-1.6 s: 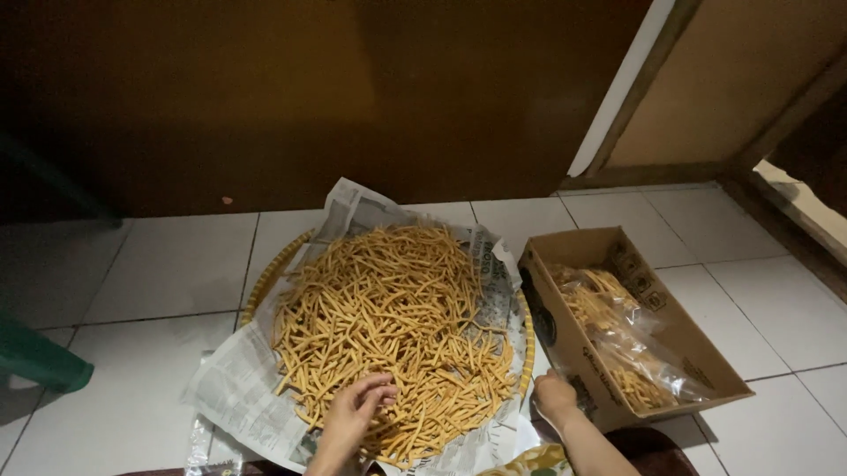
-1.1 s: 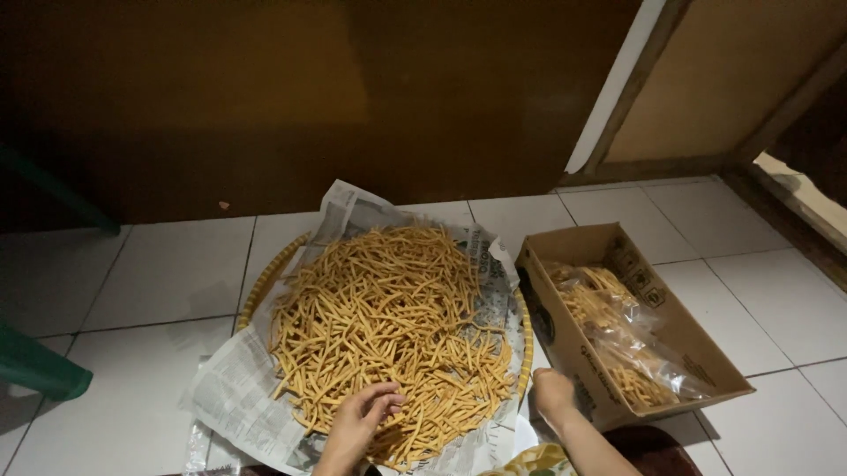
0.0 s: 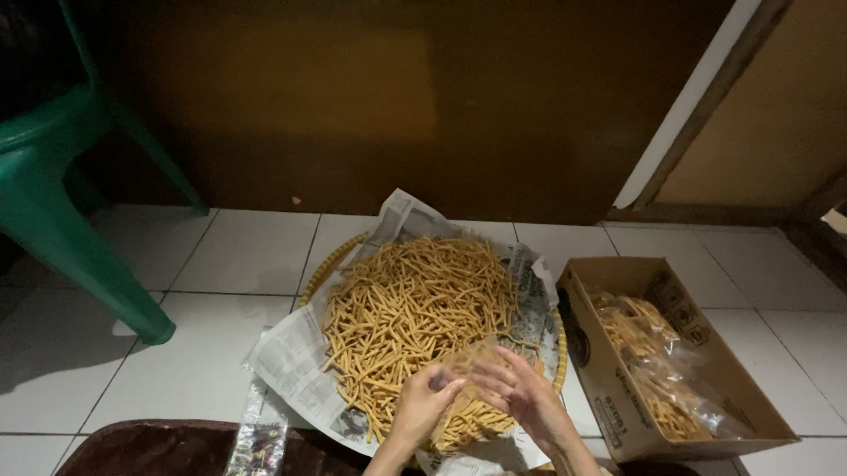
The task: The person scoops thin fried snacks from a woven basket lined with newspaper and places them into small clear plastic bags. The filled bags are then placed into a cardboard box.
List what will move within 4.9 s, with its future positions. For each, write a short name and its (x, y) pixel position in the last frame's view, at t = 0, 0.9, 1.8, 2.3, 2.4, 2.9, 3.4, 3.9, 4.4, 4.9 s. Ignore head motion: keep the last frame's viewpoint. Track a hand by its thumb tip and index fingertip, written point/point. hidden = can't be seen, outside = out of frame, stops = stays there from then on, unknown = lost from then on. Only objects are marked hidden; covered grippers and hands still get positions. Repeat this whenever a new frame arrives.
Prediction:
small clear plastic bag: (471, 368) (464, 367) (433, 409) (433, 414) (434, 414) (435, 405) (424, 369) (381, 344) stops
left hand: (462, 383)/(456, 386) (438, 384)/(443, 396) (431, 384)/(427, 390) (435, 393)/(434, 380) (433, 395)/(434, 382) (436, 374)/(431, 372) (399, 364)/(395, 364) (364, 350)/(361, 332) stops
right hand: (512, 361)/(492, 348) (486, 383)/(515, 328) (439, 397)/(437, 390) (437, 398)/(438, 378) (437, 398)/(437, 386) (440, 390)/(447, 382) (456, 373)/(452, 339) (475, 434)/(470, 410) (487, 418)/(486, 417) (439, 439)/(449, 433)

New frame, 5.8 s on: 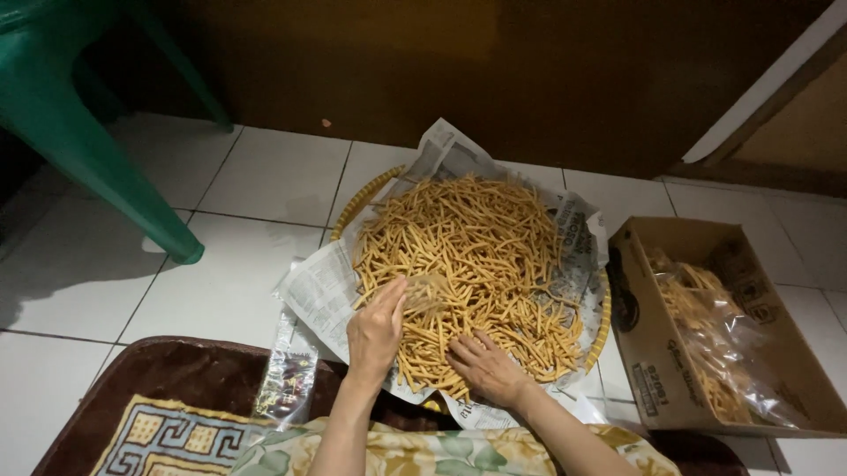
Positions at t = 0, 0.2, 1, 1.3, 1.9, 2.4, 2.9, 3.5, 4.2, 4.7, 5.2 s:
small clear plastic bag: (423, 295) (425, 296) (429, 305) (427, 305) (432, 305) (453, 301) (457, 301) (475, 284) (498, 312) (494, 330) (488, 300)
handful of fried snack sticks: hidden hidden (466, 340) (474, 324) (501, 339) (497, 323) (478, 323) (486, 351) (481, 361) (490, 372) (496, 356)
left hand: (407, 300)/(405, 282) (408, 302)/(406, 282) (415, 306)/(414, 289) (412, 305)/(413, 287) (416, 305)/(417, 288) (448, 314)/(447, 289) (469, 325)/(453, 284) (446, 280)/(460, 273) (470, 294)/(484, 300) (493, 324)/(501, 314) (469, 292)/(473, 296)
right hand: (471, 380)/(443, 356) (471, 379)/(445, 360) (464, 376)/(447, 355) (464, 343)/(462, 336) (507, 322)/(501, 320) (469, 338)/(486, 304) (460, 347)/(471, 296) (475, 363)/(463, 335) (459, 367)/(458, 323) (463, 356)/(460, 332) (475, 355)/(464, 313)

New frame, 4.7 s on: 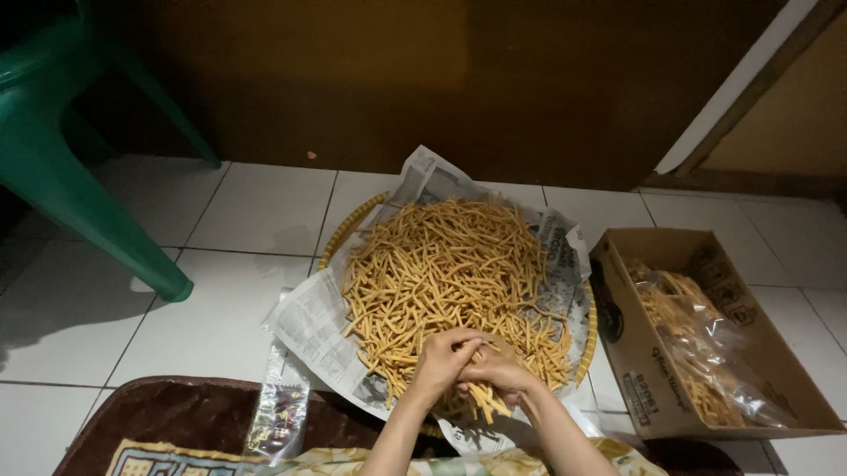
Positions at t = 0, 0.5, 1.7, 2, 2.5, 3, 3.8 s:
small clear plastic bag: (482, 349) (473, 320) (440, 322) (441, 322) (452, 324) stops
handful of fried snack sticks: (482, 391) (485, 375) (475, 347) (474, 350) (483, 376) (479, 375) (492, 370)
left hand: (481, 343)/(488, 333) (454, 313)/(459, 317) (456, 343)/(476, 319) (454, 344)/(481, 320) (459, 351)/(481, 325) (444, 351)/(478, 324) (471, 355)/(488, 330)
right hand: (454, 378)/(450, 353) (464, 376)/(452, 334) (461, 362)/(466, 325) (478, 372)/(483, 314) (474, 366)/(473, 338) (459, 339)/(459, 338) (469, 358)/(466, 327)

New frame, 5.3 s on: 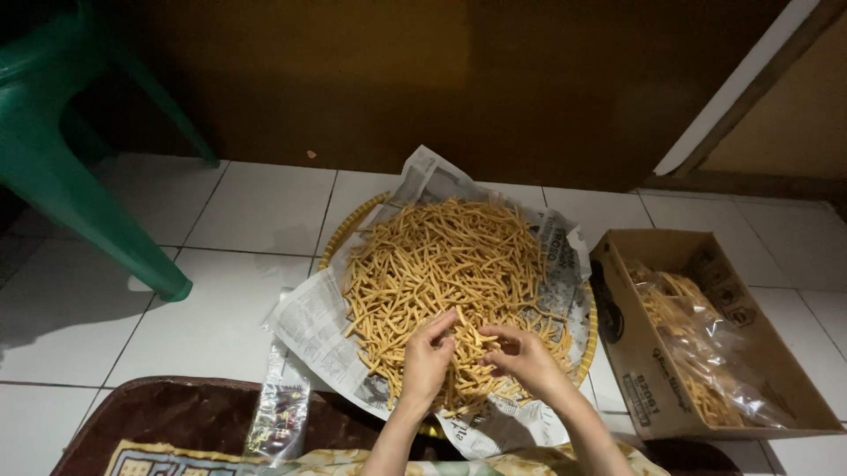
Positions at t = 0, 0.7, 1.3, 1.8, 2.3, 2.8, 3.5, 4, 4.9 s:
small clear plastic bag: (463, 352) (474, 347) (470, 348) (465, 360) (457, 360) (452, 347) (484, 343) (485, 348) (487, 352)
handful of fried snack sticks: (467, 345) (465, 350) (466, 361) (465, 370) (457, 370) (445, 359) (470, 352) stops
left hand: (452, 338)/(457, 310) (455, 341)/(458, 315) (454, 345)/(459, 317) (461, 349)/(470, 324) (449, 341)/(457, 316) (444, 334)/(440, 307) (456, 384)/(472, 355) (448, 360)/(470, 337) (460, 383)/(477, 346)
right hand: (483, 357)/(478, 330) (508, 340)/(503, 324) (492, 334)/(486, 321) (467, 350)/(461, 337) (457, 342)/(450, 321) (469, 317)/(460, 327) (509, 316)/(496, 310) (521, 345)/(525, 335) (504, 341)/(494, 345)

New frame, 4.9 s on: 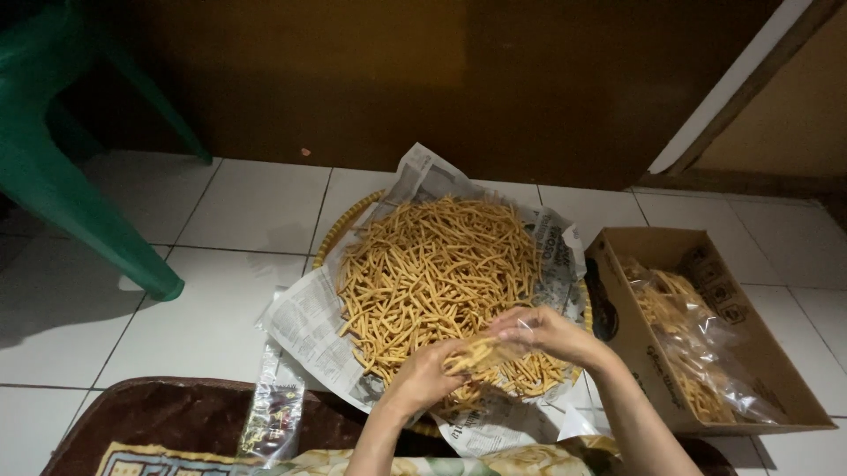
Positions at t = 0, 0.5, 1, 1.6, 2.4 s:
small clear plastic bag: (484, 350) (489, 346) (492, 348) (479, 353) (417, 298)
handful of fried snack sticks: (471, 354) (477, 352) (476, 355) (467, 362) (419, 327)
left hand: (457, 381)/(474, 344) (456, 384)/(469, 344) (465, 387)/(475, 354) (482, 391)/(482, 339) (436, 351)/(448, 330)
right hand: (501, 339)/(491, 343) (532, 334)/(522, 336) (508, 349)/(493, 338) (486, 338)/(485, 346) (535, 321)/(536, 309)

